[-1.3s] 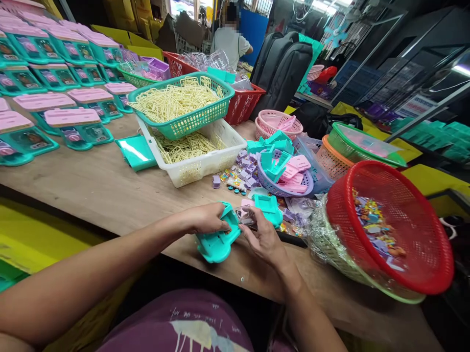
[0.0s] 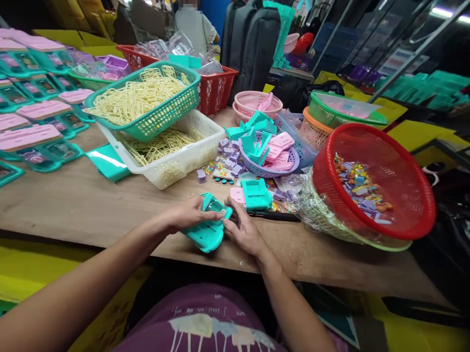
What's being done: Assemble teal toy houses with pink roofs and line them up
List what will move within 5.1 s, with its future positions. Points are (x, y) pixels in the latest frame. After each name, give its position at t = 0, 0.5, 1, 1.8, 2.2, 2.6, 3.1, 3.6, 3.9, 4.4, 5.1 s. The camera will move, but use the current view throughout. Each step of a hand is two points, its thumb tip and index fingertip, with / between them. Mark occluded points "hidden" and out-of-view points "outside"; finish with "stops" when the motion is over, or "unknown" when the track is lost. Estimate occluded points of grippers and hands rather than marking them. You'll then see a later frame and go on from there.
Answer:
teal toy house body: (207, 225) (206, 237) (200, 234) (200, 221) (205, 212) (199, 218) (205, 223) stops
clear plastic window piece: (217, 210) (214, 233) hidden hidden hidden hidden hidden hidden hidden hidden hidden
flat teal wall panel: (256, 194) (256, 194) (256, 194) (256, 194) (256, 194) (256, 194) (256, 194) (277, 198) (288, 202) (276, 200) (276, 200)
left hand: (229, 217)/(219, 219) (222, 241)/(211, 233) (208, 258)/(206, 242) (201, 237)/(201, 232) (205, 231)/(206, 223) (182, 234)/(183, 184) (194, 244)/(201, 198) (228, 182)/(233, 179) (231, 180)/(231, 179) (230, 161)/(236, 152) (228, 169)/(231, 163)
right hand: (225, 222)/(228, 197) (219, 244)/(216, 210) (215, 258)/(215, 212) (207, 243)/(206, 205) (208, 237)/(205, 196) (202, 241)/(201, 195) (206, 244)/(203, 200) (244, 193)/(245, 183) (253, 195)/(257, 189) (235, 171)/(232, 157) (236, 182)/(236, 181)

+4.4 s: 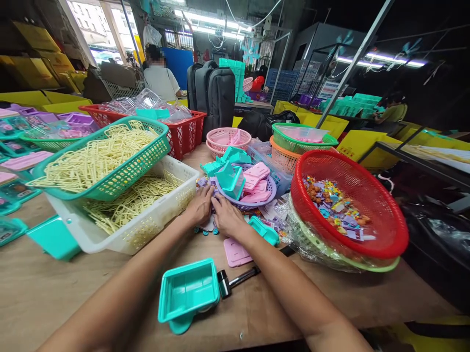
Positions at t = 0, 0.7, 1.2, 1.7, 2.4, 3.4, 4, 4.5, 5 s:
teal toy house body: (189, 292) (189, 292) (189, 292) (189, 292) (189, 292) (192, 284) (190, 295) (195, 287) (200, 281)
small flat purple piece: hidden hidden hidden hidden (221, 212) (206, 298) (195, 305) stops
left hand: (211, 202)/(216, 190) (210, 211)/(213, 203) (211, 201)/(217, 200) (222, 206)/(222, 206) (220, 209)/(217, 206) (187, 311)/(179, 305) (183, 344)/(186, 333) (194, 338)/(173, 342) (199, 333)/(180, 329)
right hand: (217, 213)/(213, 198) (220, 226)/(220, 224) (228, 217)/(225, 217) (226, 214)/(226, 215) (220, 213)/(221, 204) (208, 307)/(209, 301) (198, 307)/(200, 310) (197, 310)/(201, 312) (204, 313)/(206, 322)

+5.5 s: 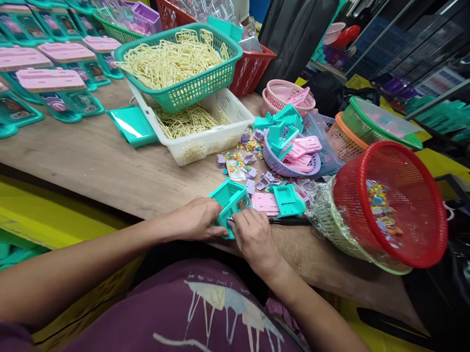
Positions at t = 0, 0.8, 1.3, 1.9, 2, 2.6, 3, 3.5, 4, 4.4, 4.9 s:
teal toy house body: (230, 203) (230, 204) (229, 202) (229, 202) (230, 202) (214, 195) (206, 193) (204, 192) (198, 188) (200, 187) (212, 193)
clear plastic window piece: (243, 202) (241, 200) (241, 198) (243, 201) (244, 202) (228, 193) (220, 190) (219, 191) (213, 184) (215, 185) (221, 181)
small flat purple piece: (231, 220) (238, 218) (237, 216) (233, 217) (233, 219) (222, 209) (213, 207) (213, 207) (207, 202) (212, 201) (215, 200)
purple plastic door piece: hidden hidden hidden hidden hidden (251, 186) (235, 194) (229, 197) (229, 191) (233, 193) (246, 188)
left hand: (227, 232)/(213, 227) (228, 226)/(211, 226) (228, 227)/(211, 228) (228, 229)/(216, 227) (228, 231)/(217, 228) (221, 219)/(208, 218) (212, 217)/(200, 217) (212, 215)/(199, 213) (206, 210)/(194, 211) (211, 210)/(199, 209) (219, 211)/(217, 213)
right hand: (232, 222)/(235, 227) (236, 222)/(236, 220) (238, 221)/(237, 221) (235, 220)/(233, 218) (235, 221)/(231, 220) (247, 188)/(252, 183) (241, 194)/(240, 186) (240, 196)/(229, 184) (232, 193)/(230, 191) (232, 198)/(231, 188) (237, 197)/(242, 180)

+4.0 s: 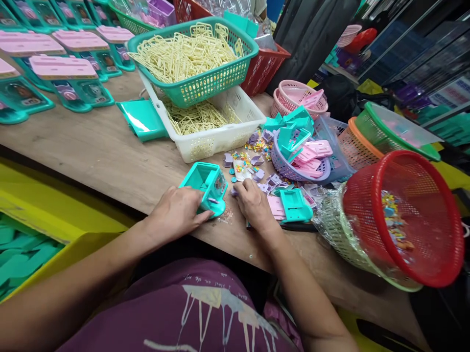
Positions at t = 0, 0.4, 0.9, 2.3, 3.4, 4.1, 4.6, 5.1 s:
teal toy house body: (205, 187) (207, 186) (219, 192) (228, 202) (231, 200) (234, 202) (237, 204) (223, 205)
clear plastic window piece: (220, 184) (223, 185) (229, 182) (242, 199) (247, 198) hidden hidden hidden
purple plastic door piece: (235, 192) (240, 194) (255, 191) (238, 226) (242, 220) (248, 228) (242, 228) (221, 230)
left hand: (212, 210)/(200, 210) (216, 210)/(205, 209) (226, 212)/(223, 214) (230, 228)/(228, 229) (234, 230)/(235, 225) (242, 223)/(234, 228) (246, 242)/(234, 228) (221, 235)/(220, 224)
right hand: (238, 194)/(236, 191) (238, 199)/(237, 188) (245, 199)/(251, 182) (245, 232)/(235, 214) (243, 226)/(245, 213) (245, 234)/(250, 222) (243, 237)/(247, 223) (226, 237)/(226, 217)

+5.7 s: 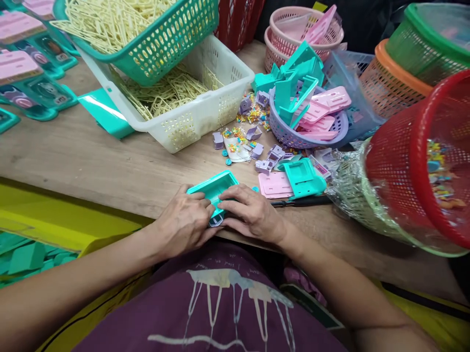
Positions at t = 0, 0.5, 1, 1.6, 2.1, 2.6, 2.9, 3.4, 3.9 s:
teal toy house body: (214, 194) (213, 193) (204, 196) (202, 199) (213, 201) (213, 206) (210, 205) (209, 204) (199, 188)
purple plastic door piece: (216, 220) (215, 218) (196, 201) (194, 213) (207, 231) (203, 231) (199, 227) (198, 226) (193, 192)
left hand: (221, 224)/(210, 218) (216, 223)/(208, 216) (198, 226)/(190, 207) (201, 232)/(195, 213) (213, 228)/(202, 224) (200, 234)/(197, 197) (200, 234)/(192, 181) (200, 230)/(191, 179) (195, 208)/(190, 163)
right hand: (222, 222)/(218, 210) (219, 222)/(217, 207) (204, 212)/(208, 193) (198, 226)/(208, 205) (212, 231)/(209, 217) (212, 233)/(214, 218) (206, 230)/(209, 217) (207, 231)/(207, 214) (202, 207)/(199, 184)

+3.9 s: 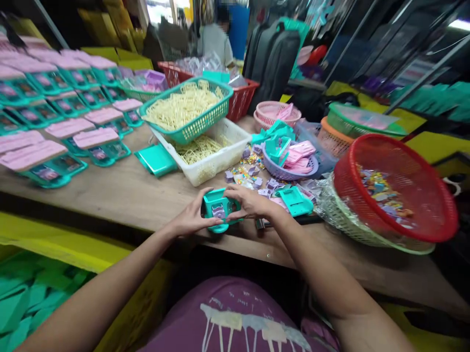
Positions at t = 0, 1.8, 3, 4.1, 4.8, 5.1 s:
teal toy house body: (221, 208) hidden (234, 203) stops
right hand: (225, 221)/(223, 205) (372, 192)/(359, 189) (390, 199)/(377, 198) (393, 202)/(381, 204) (395, 201)/(385, 203) (391, 202)/(381, 202)

